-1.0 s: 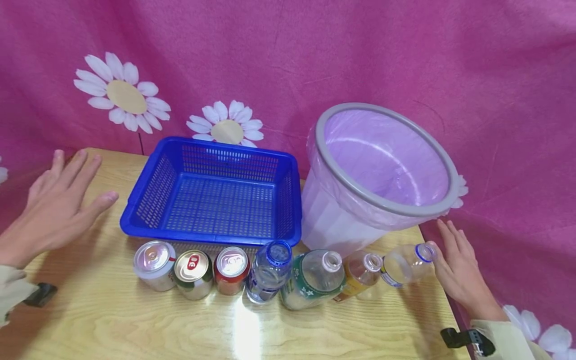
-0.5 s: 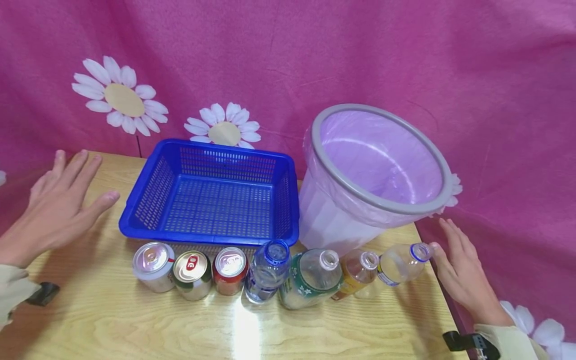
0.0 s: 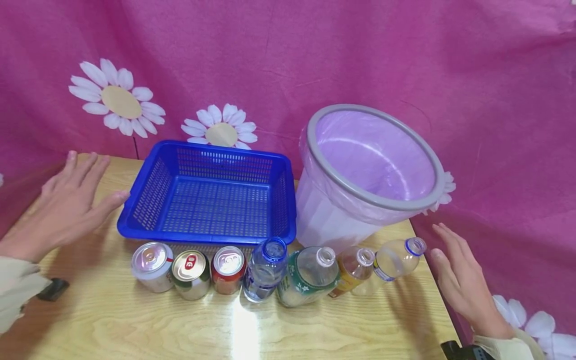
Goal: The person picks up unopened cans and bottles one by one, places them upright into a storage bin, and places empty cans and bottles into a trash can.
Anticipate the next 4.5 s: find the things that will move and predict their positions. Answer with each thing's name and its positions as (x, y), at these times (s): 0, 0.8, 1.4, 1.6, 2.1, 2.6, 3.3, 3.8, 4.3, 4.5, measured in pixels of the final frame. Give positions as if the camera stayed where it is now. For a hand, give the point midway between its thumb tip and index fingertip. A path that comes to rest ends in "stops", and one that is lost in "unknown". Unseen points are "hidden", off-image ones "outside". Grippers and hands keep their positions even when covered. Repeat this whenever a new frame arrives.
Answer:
left hand: (127, 174) (146, 175) (154, 174) (154, 177) (156, 188) (154, 194) (150, 193) stops
right hand: (431, 235) (422, 253) (406, 255) (405, 253) (401, 252) (397, 251) (390, 247) stops

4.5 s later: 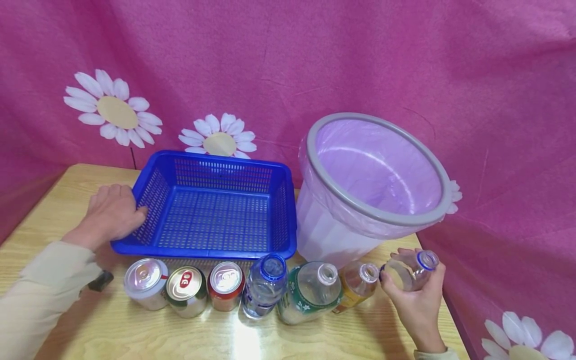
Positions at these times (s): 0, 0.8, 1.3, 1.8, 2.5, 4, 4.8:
clear plastic bottle with blue neck ring: (403, 271) (416, 273) (420, 274) (423, 272) (440, 269) (473, 259) (485, 254)
right hand: (397, 260) (413, 260) (419, 259) (424, 255) (439, 249) (472, 243) (485, 241)

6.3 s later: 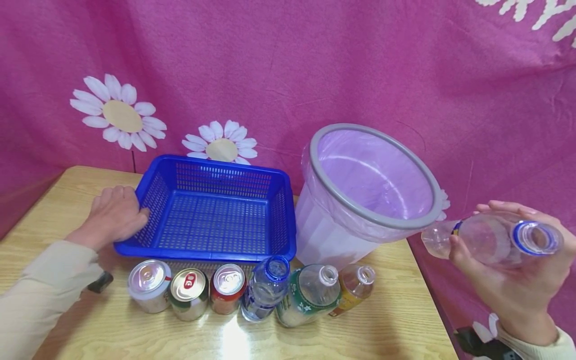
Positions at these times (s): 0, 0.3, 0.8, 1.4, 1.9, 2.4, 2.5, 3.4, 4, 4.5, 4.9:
clear plastic bottle with blue neck ring: (483, 240) (484, 236) (494, 230) (508, 223) (508, 218) (496, 211) (492, 208) (476, 195) (453, 191) (436, 189) (430, 186)
right hand: (480, 226) (482, 222) (486, 216) (496, 209) (490, 196) unknown

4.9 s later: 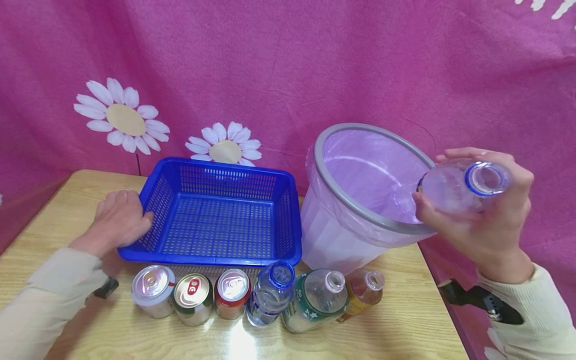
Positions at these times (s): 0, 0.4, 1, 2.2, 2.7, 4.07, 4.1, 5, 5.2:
clear plastic bottle with blue neck ring: (443, 189) (437, 185) (426, 183) (406, 188) (401, 186) (390, 188) (390, 188) (387, 188) (385, 189)
right hand: (446, 178) (436, 170) (420, 169) (402, 170) (394, 169) (383, 175) (382, 175) (376, 178) (375, 179)

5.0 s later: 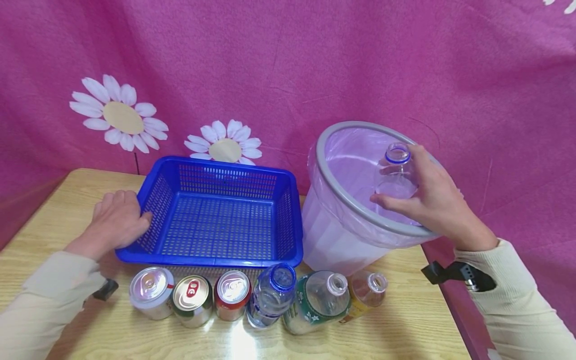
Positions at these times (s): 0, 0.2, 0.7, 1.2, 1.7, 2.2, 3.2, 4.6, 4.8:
clear plastic bottle with blue neck ring: (392, 188) (390, 189) (353, 199) stops
right hand: (380, 178) (378, 178) (377, 177) (379, 174) (381, 174) (381, 174) (384, 179) (405, 190) (409, 193)

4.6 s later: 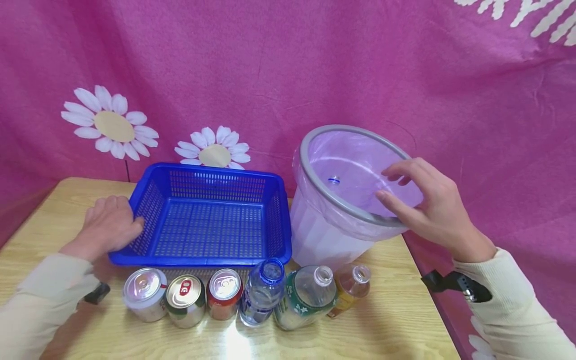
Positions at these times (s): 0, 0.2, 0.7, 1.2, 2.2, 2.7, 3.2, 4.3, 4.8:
right hand: (382, 185) (385, 187) (392, 199) (391, 215) (388, 244) (377, 253) (362, 257) (344, 263) (343, 266)

